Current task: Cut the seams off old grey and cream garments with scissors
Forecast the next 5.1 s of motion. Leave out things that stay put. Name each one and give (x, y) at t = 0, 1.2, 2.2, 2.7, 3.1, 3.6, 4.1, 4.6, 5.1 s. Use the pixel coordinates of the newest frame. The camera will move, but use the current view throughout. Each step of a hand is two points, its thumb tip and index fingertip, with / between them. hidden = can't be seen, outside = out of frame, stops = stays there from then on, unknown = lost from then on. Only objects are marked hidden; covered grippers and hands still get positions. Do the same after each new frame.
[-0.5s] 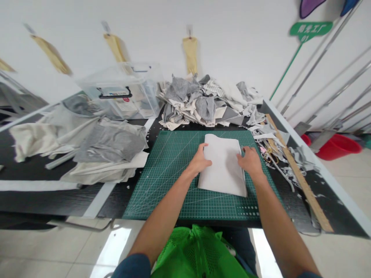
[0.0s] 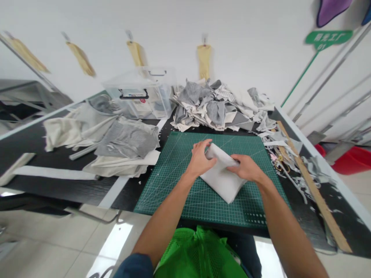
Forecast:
folded off-white fabric panel: (223, 175) (127, 140) stops
grey fabric panel: (216, 113) (216, 113) (215, 112) (215, 144) (214, 154) (219, 172) (215, 164) (210, 171) (206, 176)
small dark thread scissors: (236, 161) (179, 146) (222, 122) (217, 154) (234, 152) (228, 154) (242, 152) (236, 160) (218, 157)
left hand: (213, 159)/(211, 142) (128, 150)/(122, 142) (210, 138)/(213, 135) (209, 145)/(207, 142) (210, 159)/(213, 153) (217, 161)/(215, 158) (204, 150)/(200, 150) (198, 156)/(202, 144) (194, 159)/(201, 141)
right hand: (228, 169)/(228, 165) (175, 152)/(175, 148) (214, 118)/(214, 121) (214, 155)/(215, 160) (227, 150)/(228, 156) (218, 155)/(222, 155) (238, 148)/(237, 152) (232, 164)/(233, 157) (216, 163)/(217, 159)

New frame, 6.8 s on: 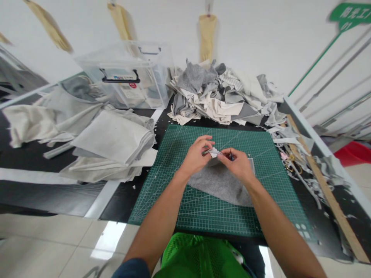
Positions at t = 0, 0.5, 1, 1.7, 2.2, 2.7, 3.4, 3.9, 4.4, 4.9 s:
small dark thread scissors: (230, 156) (235, 157) (238, 157) (233, 154) (230, 157) (228, 155) (227, 154) (233, 150) (228, 167) (237, 157)
left hand: (213, 154)/(212, 151) (216, 156)/(213, 155) (214, 153)/(214, 152) (217, 148)/(216, 151) (214, 150)/(214, 151) (214, 151)/(216, 150) (215, 151)/(216, 151) (217, 152)/(216, 152) (218, 157)/(212, 149) (199, 146)/(196, 139)
right hand: (219, 156)/(219, 156) (225, 154)/(224, 154) (229, 154)/(230, 151) (229, 155)/(232, 141) (224, 158)/(224, 149) (223, 159)/(222, 150) (224, 158)/(220, 151) (233, 153)/(228, 151) (223, 167)/(218, 164) (232, 155)/(228, 155)

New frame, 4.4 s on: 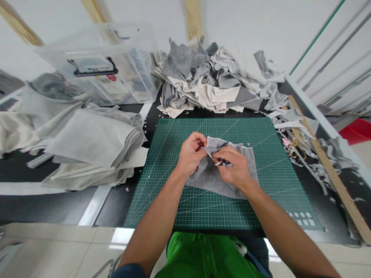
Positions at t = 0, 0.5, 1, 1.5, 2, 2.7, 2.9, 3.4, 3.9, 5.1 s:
grey fabric panel: (216, 173) (215, 168) (212, 170) (209, 167) (226, 172) (224, 174) (224, 171) (217, 171) (164, 151) (135, 140)
small dark thread scissors: (224, 162) (234, 148) (235, 148) (238, 149) (252, 153) (246, 186) (253, 172) (231, 162) (184, 148) (171, 141)
left hand: (213, 151)/(205, 143) (192, 140)/(188, 132) (190, 152)/(192, 140) (181, 152)/(183, 132) (212, 155)/(219, 152) (213, 150)/(217, 144) (206, 152)/(208, 150) (213, 162)/(213, 157) (149, 155)/(141, 135) (141, 148)/(145, 139)
right hand: (219, 162)/(213, 160) (229, 147)/(225, 148) (232, 147)/(226, 147) (234, 150)/(230, 146) (247, 153)/(243, 153) (239, 189)/(245, 192) (246, 179)/(252, 184) (221, 165)/(226, 167) (177, 154)/(177, 147) (171, 146)/(167, 141)

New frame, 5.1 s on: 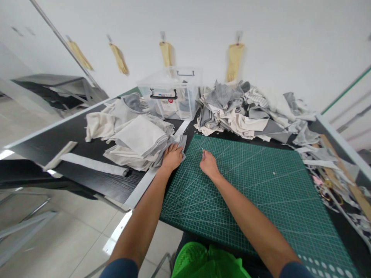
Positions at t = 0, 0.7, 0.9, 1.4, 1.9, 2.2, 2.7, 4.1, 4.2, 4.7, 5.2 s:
cream fabric panel: (250, 125) (250, 125) (249, 122) (251, 125) (240, 159) (236, 178) (244, 183) (242, 180) (241, 180) (240, 179) (243, 183)
small dark thread scissors: (203, 154) (244, 149) (254, 148) (259, 156) (265, 166) (261, 169) hidden (261, 171) (251, 175) (251, 163) (243, 157)
left hand: (180, 154)/(183, 148) (238, 137)/(240, 137) (248, 132)/(247, 127) (245, 139)/(248, 135) (229, 153)/(226, 145) (228, 158)/(227, 147) (235, 161)/(231, 152) (231, 170)/(226, 155) (227, 166)/(225, 155) (225, 161)/(228, 157) (239, 169)/(234, 156)
right hand: (204, 157)/(200, 153) (241, 149)/(238, 149) (251, 148)/(248, 147) unknown

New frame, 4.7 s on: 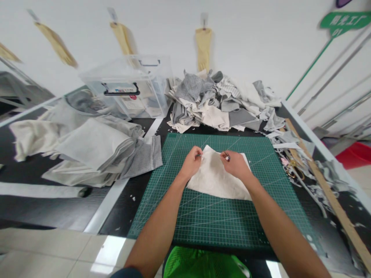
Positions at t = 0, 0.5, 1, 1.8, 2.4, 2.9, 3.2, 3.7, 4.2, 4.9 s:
small dark thread scissors: (226, 157) (217, 153) (220, 151) (218, 148) (213, 151) (213, 152) (212, 153) (213, 153) (215, 150) (220, 152)
left hand: (201, 159)/(203, 155) (213, 166)/(209, 152) (205, 154)/(205, 157) (204, 151)/(204, 151) (205, 152)/(205, 150) (204, 152)/(205, 150) (205, 152)/(205, 150) (204, 152)/(205, 150) (205, 152)/(205, 151) (200, 149)/(202, 152)
right hand: (221, 159)/(220, 159) (208, 155)/(210, 157) (210, 151)/(210, 154) (214, 150)/(210, 144) (207, 154)/(204, 148) (207, 154)/(203, 150) (207, 154)/(203, 150) (206, 155)/(202, 151) (211, 151)/(206, 150) (213, 155)/(214, 159)

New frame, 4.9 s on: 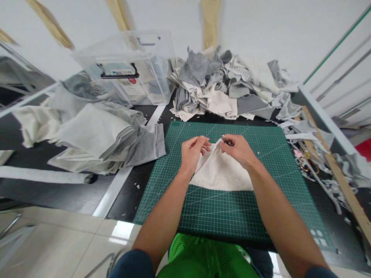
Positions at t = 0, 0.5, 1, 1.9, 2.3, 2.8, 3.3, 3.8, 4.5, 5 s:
cream fabric panel: (220, 168) (220, 169) (219, 166) (218, 166) (217, 166) (217, 166) (216, 166) (216, 165) (212, 165) (212, 166)
small dark thread scissors: (228, 141) (228, 139) (232, 145) (223, 143) (225, 141) (225, 141) (224, 140) (227, 138) (216, 141) (217, 143)
left hand: (205, 138)/(208, 142) (211, 154)/(212, 151) (212, 155)/(207, 150) (213, 145)/(212, 143) (215, 147)/(205, 151) (214, 145)/(210, 143) (214, 144)/(211, 143) (210, 141)/(206, 143) (207, 138)/(205, 139) (209, 141)/(208, 140)
right hand: (220, 145)/(221, 149) (222, 142)/(219, 138) (224, 154)/(229, 149) (212, 149)/(216, 144) (215, 143)/(218, 145) (212, 146)/(216, 147) (213, 143)/(214, 143) (215, 141)/(216, 140) (210, 145)/(208, 137) (209, 145)/(205, 139)

